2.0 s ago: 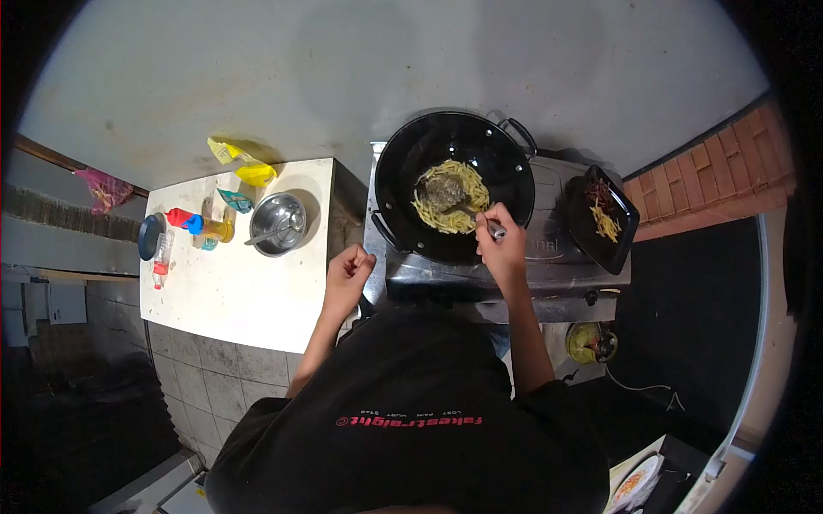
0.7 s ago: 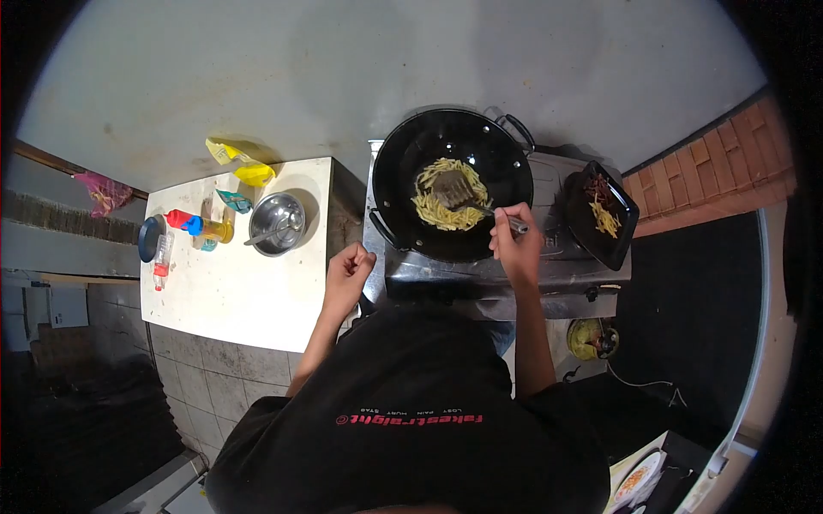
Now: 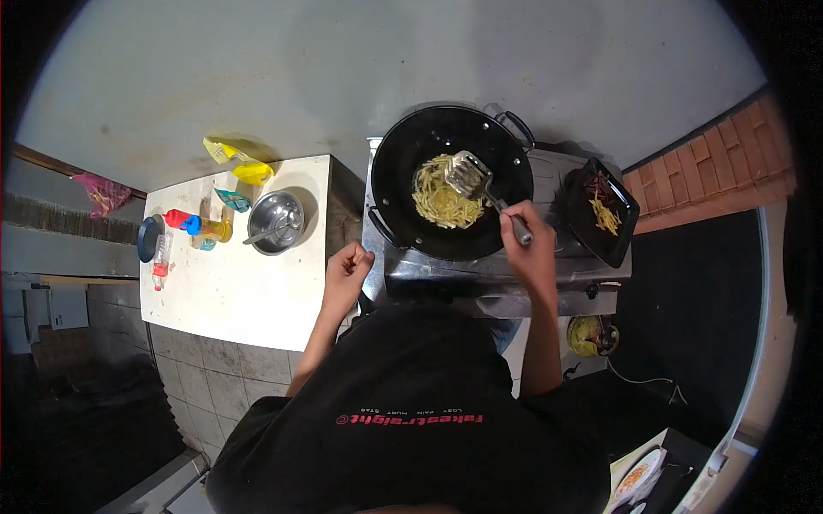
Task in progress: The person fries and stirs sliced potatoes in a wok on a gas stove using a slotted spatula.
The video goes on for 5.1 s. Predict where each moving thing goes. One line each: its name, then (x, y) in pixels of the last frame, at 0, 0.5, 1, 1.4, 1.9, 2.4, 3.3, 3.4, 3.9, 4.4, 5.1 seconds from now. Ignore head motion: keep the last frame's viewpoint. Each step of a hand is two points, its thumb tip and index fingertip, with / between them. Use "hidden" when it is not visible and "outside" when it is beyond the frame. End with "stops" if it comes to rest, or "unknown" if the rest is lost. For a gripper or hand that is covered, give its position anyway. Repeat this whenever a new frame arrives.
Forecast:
slotted metal spatula: (486, 193) (502, 208) (520, 205) (499, 193) (509, 185) (490, 168) (472, 204) (465, 207) (472, 209) (469, 216) (464, 222)
right hand: (508, 217)/(513, 217) (530, 250)/(529, 242) (534, 236)/(537, 223) (506, 214)/(510, 208) (509, 176)/(520, 172) (501, 166)/(515, 168) (492, 213)/(496, 222) (486, 215)/(490, 224) (485, 220)/(491, 227) (487, 225)/(493, 231) (485, 229)/(491, 238)

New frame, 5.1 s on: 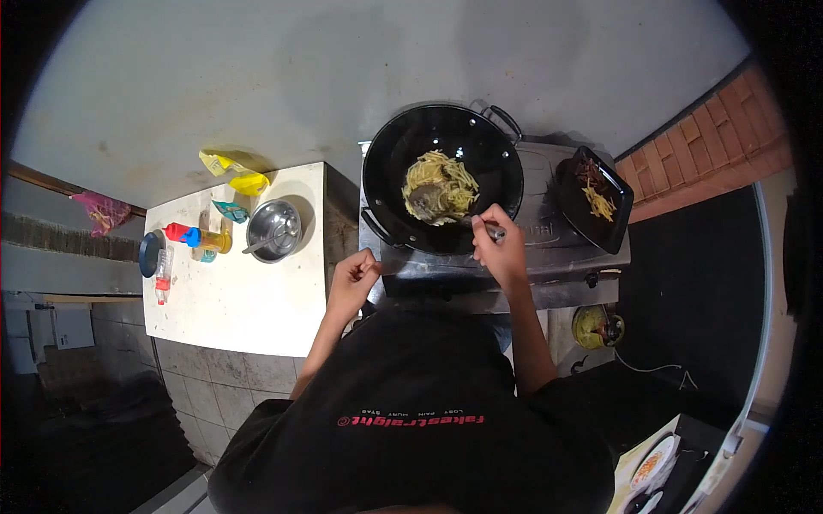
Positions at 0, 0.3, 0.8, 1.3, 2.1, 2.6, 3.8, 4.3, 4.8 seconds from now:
slotted metal spatula: (454, 215) (451, 213) (461, 210) (459, 206) (445, 202) (458, 198) (453, 199) (451, 198) (465, 195)
right hand: (475, 220)/(481, 229) (473, 218)/(479, 226) (502, 200)/(506, 218) (487, 208)/(484, 213) (463, 205)/(462, 211) (470, 203)/(471, 208) (470, 208)/(473, 212) (468, 207)/(471, 212) (483, 204)/(481, 211)

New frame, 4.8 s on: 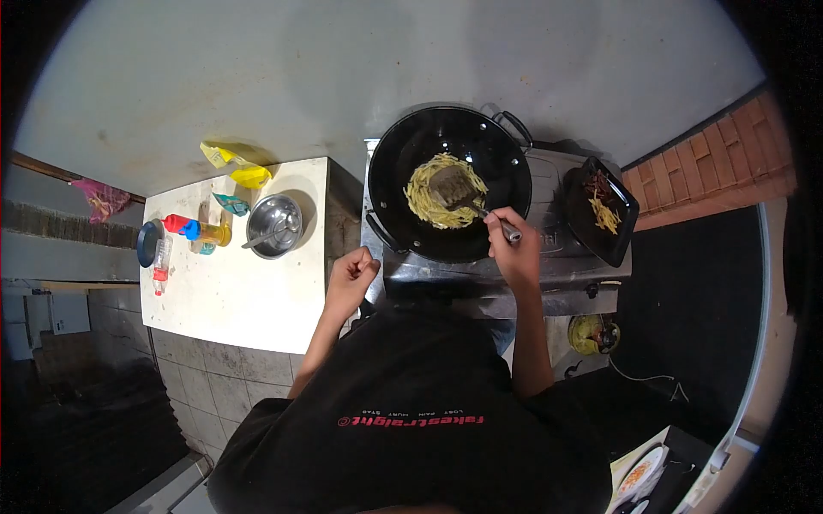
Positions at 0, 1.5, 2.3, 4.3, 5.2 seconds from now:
slotted metal spatula: (475, 206) (463, 205) (470, 207) (435, 217) (473, 206)
right hand: (492, 217)/(489, 222) (478, 210)/(480, 217) (485, 213)/(486, 220) (448, 250)/(451, 245) (484, 219)/(487, 220)

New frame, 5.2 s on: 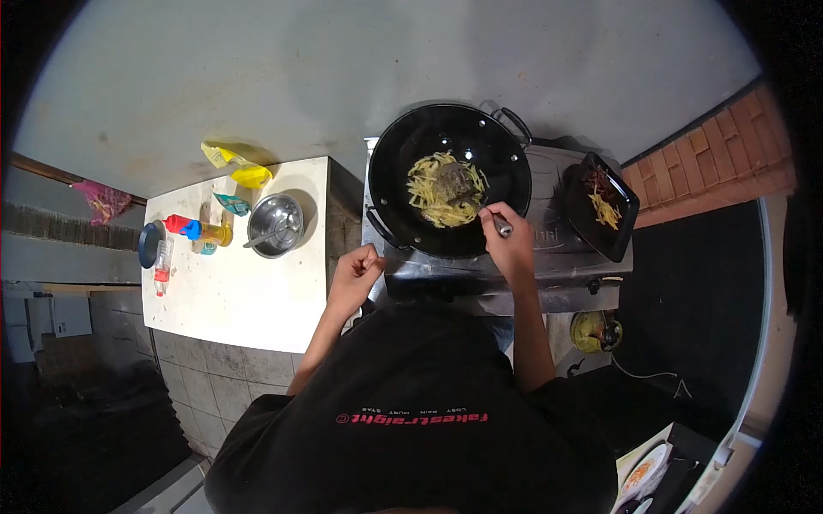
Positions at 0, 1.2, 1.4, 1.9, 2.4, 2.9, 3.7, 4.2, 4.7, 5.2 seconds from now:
slotted metal spatula: (473, 200) (482, 167) (476, 158) (466, 166) (481, 197) (491, 183) (467, 161) (476, 195) (468, 215) (475, 197)
right hand: (484, 214)/(488, 214) (492, 211)/(488, 195) (491, 211)/(480, 186) (482, 205)/(476, 191) (510, 210)/(505, 210) (522, 196)/(520, 192) (488, 159)/(489, 154) (514, 194)/(510, 195) (488, 231)/(484, 232) (496, 219)/(490, 221)

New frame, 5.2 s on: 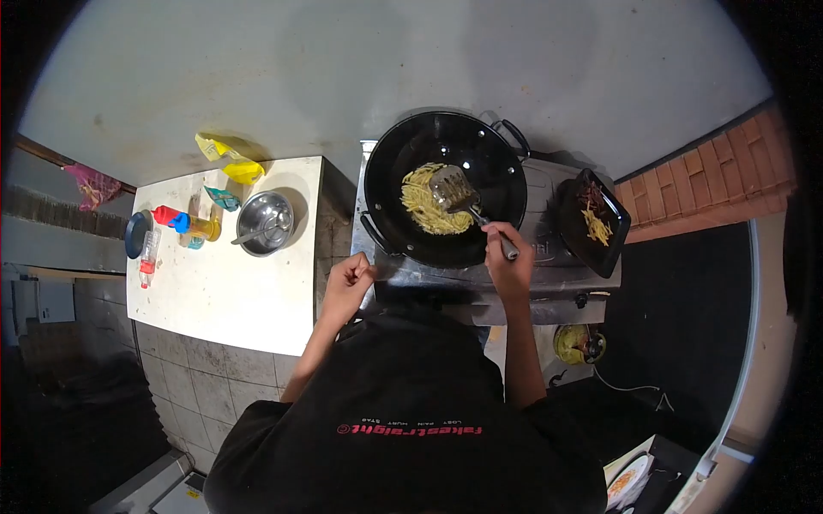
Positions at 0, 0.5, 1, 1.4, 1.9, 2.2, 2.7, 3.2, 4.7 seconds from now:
slotted metal spatula: (472, 208) (464, 213) (464, 215) (462, 210) (474, 214) (466, 215) (471, 206) (481, 190) (474, 206)
left hand: (376, 268)/(358, 280) (369, 467)/(396, 469) outside/(466, 497) outside/(473, 501) (427, 425)/(435, 393) (345, 245)/(352, 261) (352, 235)/(356, 234) (388, 257)/(370, 232) (389, 266)/(371, 242)
right hand: (492, 231)/(486, 233) (482, 229)/(479, 231) (483, 232)/(482, 234) (488, 223)/(482, 228) (499, 226)/(492, 230) (487, 228)/(481, 231) (492, 233)/(492, 231) (502, 225)/(492, 210) (500, 210)/(498, 215)

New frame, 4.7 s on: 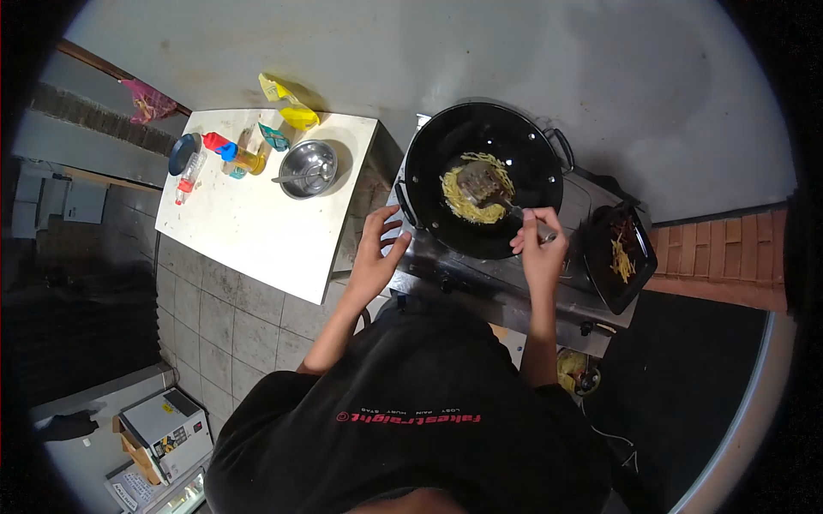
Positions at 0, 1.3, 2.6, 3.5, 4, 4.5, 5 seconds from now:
left hand: (408, 235)/(398, 209) (416, 244)/(400, 216) (431, 248)/(414, 214) (430, 248)/(414, 216) unknown
right hand: (526, 212)/(524, 217) (532, 213)/(531, 218) (525, 230)/(518, 232) (520, 216)/(513, 222) (542, 217)/(531, 224) (528, 217)/(520, 221) (521, 220)/(513, 225)

